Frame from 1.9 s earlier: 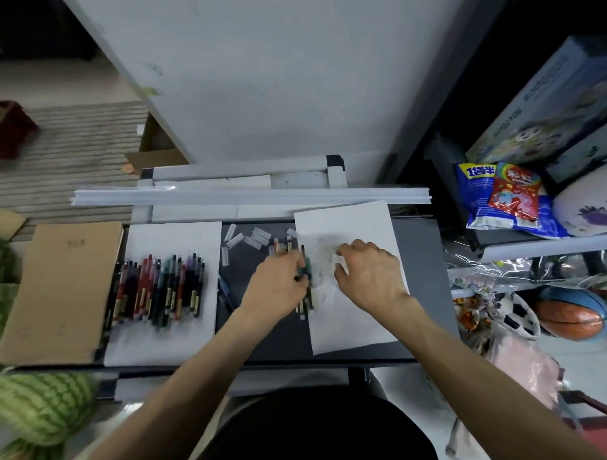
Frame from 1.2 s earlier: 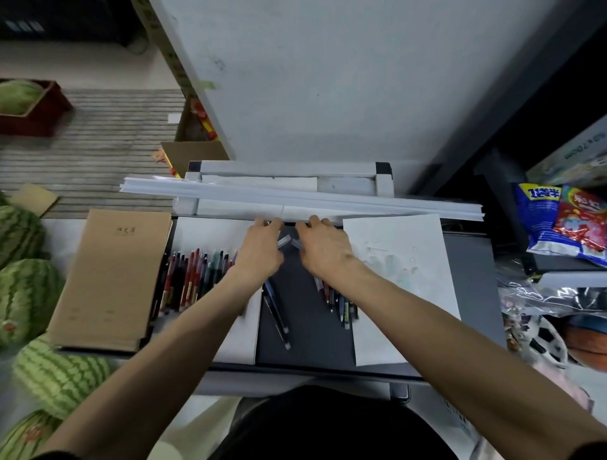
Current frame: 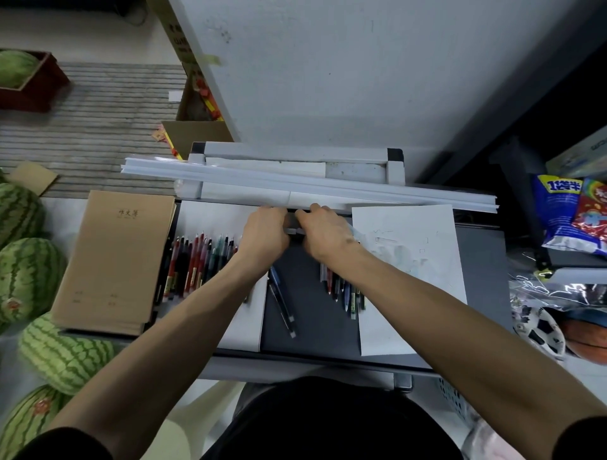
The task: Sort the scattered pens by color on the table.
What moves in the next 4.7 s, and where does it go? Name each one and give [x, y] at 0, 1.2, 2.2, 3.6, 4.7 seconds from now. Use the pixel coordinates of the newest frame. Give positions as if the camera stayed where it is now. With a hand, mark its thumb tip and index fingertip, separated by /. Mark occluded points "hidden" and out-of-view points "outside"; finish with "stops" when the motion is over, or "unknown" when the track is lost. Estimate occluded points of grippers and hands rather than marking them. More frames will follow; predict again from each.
bunch of clear pen caps: [293, 230] [332, 256] [376, 266] [417, 276] [408, 290]
left hand: [280, 235]/[287, 234] [315, 262]/[321, 253] [344, 265]/[352, 257] [387, 268]/[395, 256] [290, 297]/[271, 309]
right hand: [314, 236]/[305, 220] [355, 245]/[348, 235] [382, 259]/[379, 251] [413, 272]/[413, 259] [321, 301]/[321, 293]

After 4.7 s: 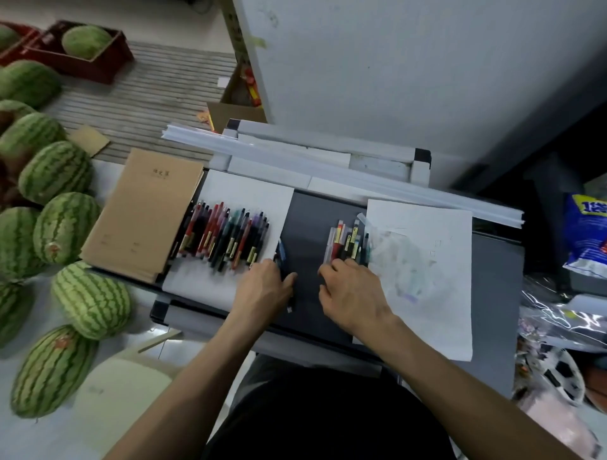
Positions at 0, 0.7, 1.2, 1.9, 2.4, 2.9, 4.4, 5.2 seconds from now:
pair of blue and black pens: [283, 270] [294, 253] [284, 248] [268, 276] [272, 274] [280, 274] [264, 294] [263, 294]
bunch of red, grey and black pens: [340, 244] [340, 244] [340, 244] [330, 264] [324, 254] [328, 253] [320, 261] [330, 280]
left hand: [292, 273]/[272, 281] [288, 258]/[283, 264] [292, 245]/[289, 262] [284, 273]/[293, 274] [290, 259]/[289, 279] [286, 268]/[297, 269] [292, 286]/[279, 299] [293, 282]/[297, 296]
right hand: [321, 280]/[322, 274] [372, 280]/[368, 281] [367, 262]/[360, 255] [352, 249]/[334, 251] [345, 249]/[332, 243] [355, 245]/[340, 245] [340, 239]/[333, 239] [351, 261]/[344, 258]

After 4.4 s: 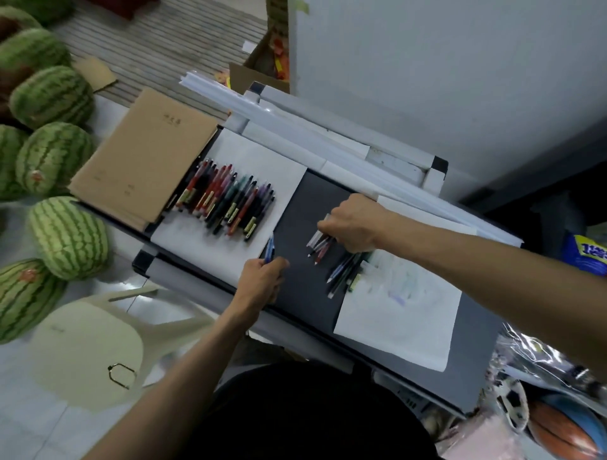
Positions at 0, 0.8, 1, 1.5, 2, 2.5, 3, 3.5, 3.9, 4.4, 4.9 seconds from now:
pair of blue and black pens: [267, 261] [272, 261] [271, 261] [284, 255] [337, 256] [339, 260] [320, 244] [301, 245] [292, 248] [289, 233] [248, 196]
bunch of red, grey and black pens: [324, 244] [334, 264] [333, 265] [344, 223] [421, 256] [388, 255] [378, 250] [349, 254] [331, 255] [328, 240] [281, 222]
bunch of dark green and black pens: [344, 274] [344, 274] [344, 274] [344, 274] [344, 274] [345, 252] [330, 230] [303, 235] [295, 242] [290, 224] [243, 186]
left hand: [287, 265]/[272, 274] [288, 261]/[290, 276] [288, 262]/[288, 276] [299, 256]/[296, 273] [353, 271]/[335, 272] [339, 267]/[325, 267] [324, 252]/[323, 260] [313, 241]/[307, 237] [307, 233]/[295, 248] [305, 224]/[291, 242] [256, 203]/[251, 208]
right hand: [344, 228]/[338, 227] [351, 252]/[344, 248] [353, 256]/[344, 253] [343, 232]/[354, 223] [414, 234]/[409, 250] [373, 255]/[372, 266] [361, 243]/[364, 262] [338, 234]/[342, 261] [325, 236]/[324, 257] [318, 219]/[318, 246] [276, 208]/[271, 215]

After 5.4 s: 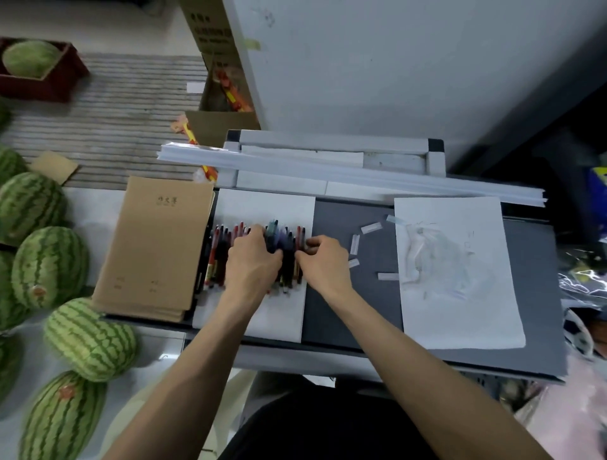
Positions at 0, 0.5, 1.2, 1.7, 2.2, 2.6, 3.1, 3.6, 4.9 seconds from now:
bunch of dark green and black pens: [272, 237] [268, 239] [261, 242] hidden hidden hidden hidden hidden hidden
left hand: [282, 247]/[269, 241] [275, 251]/[264, 235] [276, 262]/[274, 243] [330, 273]/[336, 259] [352, 268]/[356, 261] [411, 263]/[412, 254] [380, 247]/[381, 235] [362, 246]/[369, 217] [396, 277]/[401, 269]
right hand: [300, 251]/[307, 242] [304, 258]/[308, 248] [304, 272]/[306, 273] [384, 291]/[382, 275] [392, 299]/[395, 286] [450, 275]/[450, 266] [435, 239]/[432, 226] [407, 231]/[403, 215] [482, 279]/[485, 262]

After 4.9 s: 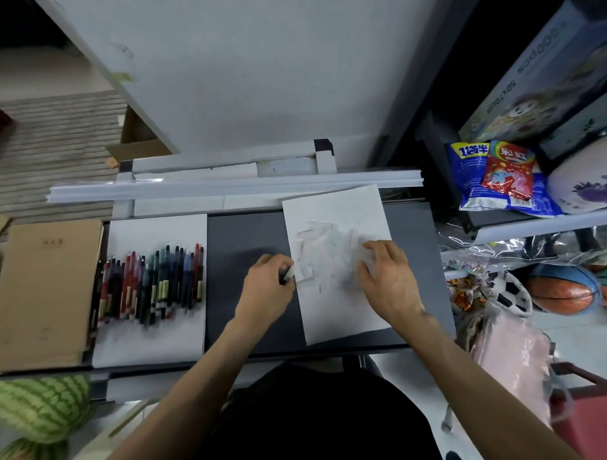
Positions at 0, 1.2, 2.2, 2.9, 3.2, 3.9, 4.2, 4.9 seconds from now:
white paper sheet: [341, 261] [341, 261] [348, 276] stops
bunch of clear pen caps: [328, 253] [334, 257] [339, 269] [341, 271] [340, 270] [344, 267] [348, 264] [329, 271]
left hand: [288, 277]/[292, 268] [303, 299]/[314, 272] [312, 310]/[322, 283] [325, 300]/[333, 256] [327, 285]/[324, 251] [336, 267]/[331, 240] [341, 260]/[338, 238] [282, 267]/[284, 250]
right hand: [364, 263]/[368, 247] [365, 302]/[374, 272] [364, 314]/[378, 280] [347, 296]/[359, 253] [348, 287]/[357, 251] [358, 260]/[361, 240] [357, 258]/[357, 239] [326, 256]/[329, 244]

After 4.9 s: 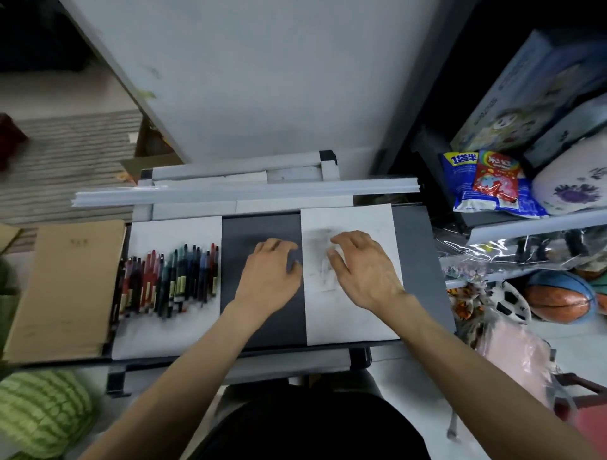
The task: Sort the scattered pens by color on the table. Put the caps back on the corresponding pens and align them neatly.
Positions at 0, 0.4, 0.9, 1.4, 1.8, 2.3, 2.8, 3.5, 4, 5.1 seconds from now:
dark gel pen: hidden hidden hidden hidden hidden [217, 258] [238, 270] [248, 264] [273, 271] [236, 230]
clear pen cap: hidden hidden hidden hidden hidden [299, 265] [281, 239] [272, 240] [284, 246] [235, 210]
left hand: [294, 262]/[295, 247] [231, 281]/[232, 268] [213, 273]/[203, 276] [215, 279]/[207, 280] [215, 278]/[212, 277] [221, 270]/[215, 287] [237, 267]/[250, 282] [252, 258]/[257, 287] [267, 272]/[267, 289] [236, 243]/[229, 247]
right hand: [334, 250]/[337, 241] [278, 259]/[286, 247] [271, 303]/[276, 293] [315, 286]/[316, 275] [321, 289]/[312, 272] [299, 266]/[296, 265] [287, 229]/[273, 221] [271, 236]/[263, 227] [290, 232]/[284, 225] [344, 323]/[335, 310]

